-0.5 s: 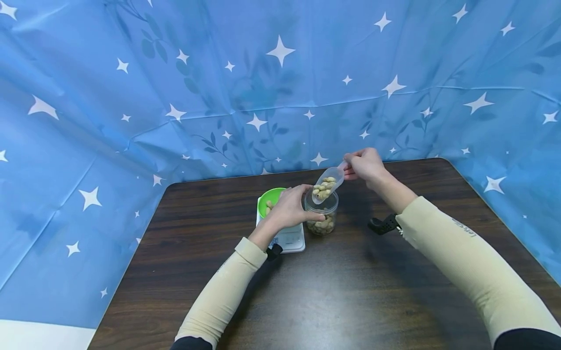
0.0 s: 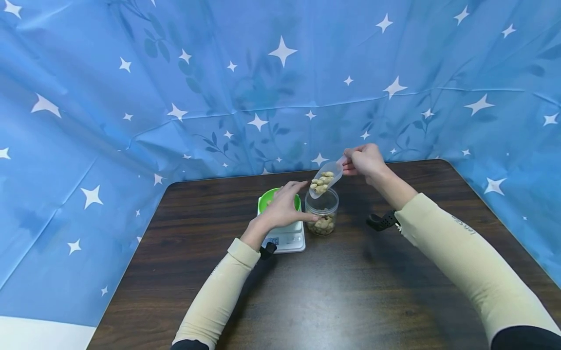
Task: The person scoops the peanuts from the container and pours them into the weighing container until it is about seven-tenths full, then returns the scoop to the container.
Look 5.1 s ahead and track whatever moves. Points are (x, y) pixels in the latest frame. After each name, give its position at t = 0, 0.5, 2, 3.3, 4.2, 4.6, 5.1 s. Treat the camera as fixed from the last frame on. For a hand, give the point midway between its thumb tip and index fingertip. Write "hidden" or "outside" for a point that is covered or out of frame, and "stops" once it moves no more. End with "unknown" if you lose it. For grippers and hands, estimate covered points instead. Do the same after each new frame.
translucent plastic scoop: (327, 177) (314, 174) (297, 177) (317, 197) stops
scoopful of peanuts: (322, 183) (308, 179) (281, 207) hidden hidden hidden hidden
left hand: (317, 199) (291, 201) (277, 206) (320, 201) stops
right hand: (349, 152) (338, 151) (312, 148) (321, 177) (323, 173) (326, 170) (323, 177)

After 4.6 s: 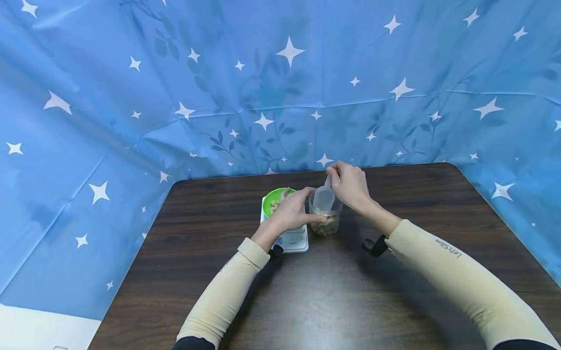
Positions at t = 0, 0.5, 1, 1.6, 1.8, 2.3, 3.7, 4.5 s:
translucent plastic scoop: (323, 197) (321, 201) (326, 195) (330, 190) (331, 188) (335, 183) (320, 175) (300, 181)
scoopful of peanuts: hidden hidden (323, 205) (323, 201) (323, 200) (326, 194) (310, 184) (292, 194)
left hand: (327, 204) (327, 204) (326, 205) (327, 205) (327, 205) (327, 205) (286, 203) (283, 207)
right hand: (331, 171) (328, 178) (336, 170) (346, 162) (350, 162) (357, 160) (343, 152) (320, 156)

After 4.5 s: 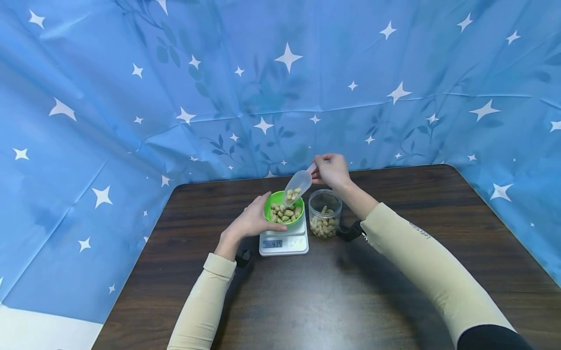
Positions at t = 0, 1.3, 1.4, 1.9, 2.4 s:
translucent plastic scoop: (300, 184) (320, 181) (324, 181) (327, 195) (325, 201)
scoopful of peanuts: (292, 196) (286, 209) stops
right hand: (319, 159) (339, 149) (342, 151) (344, 167) (341, 177)

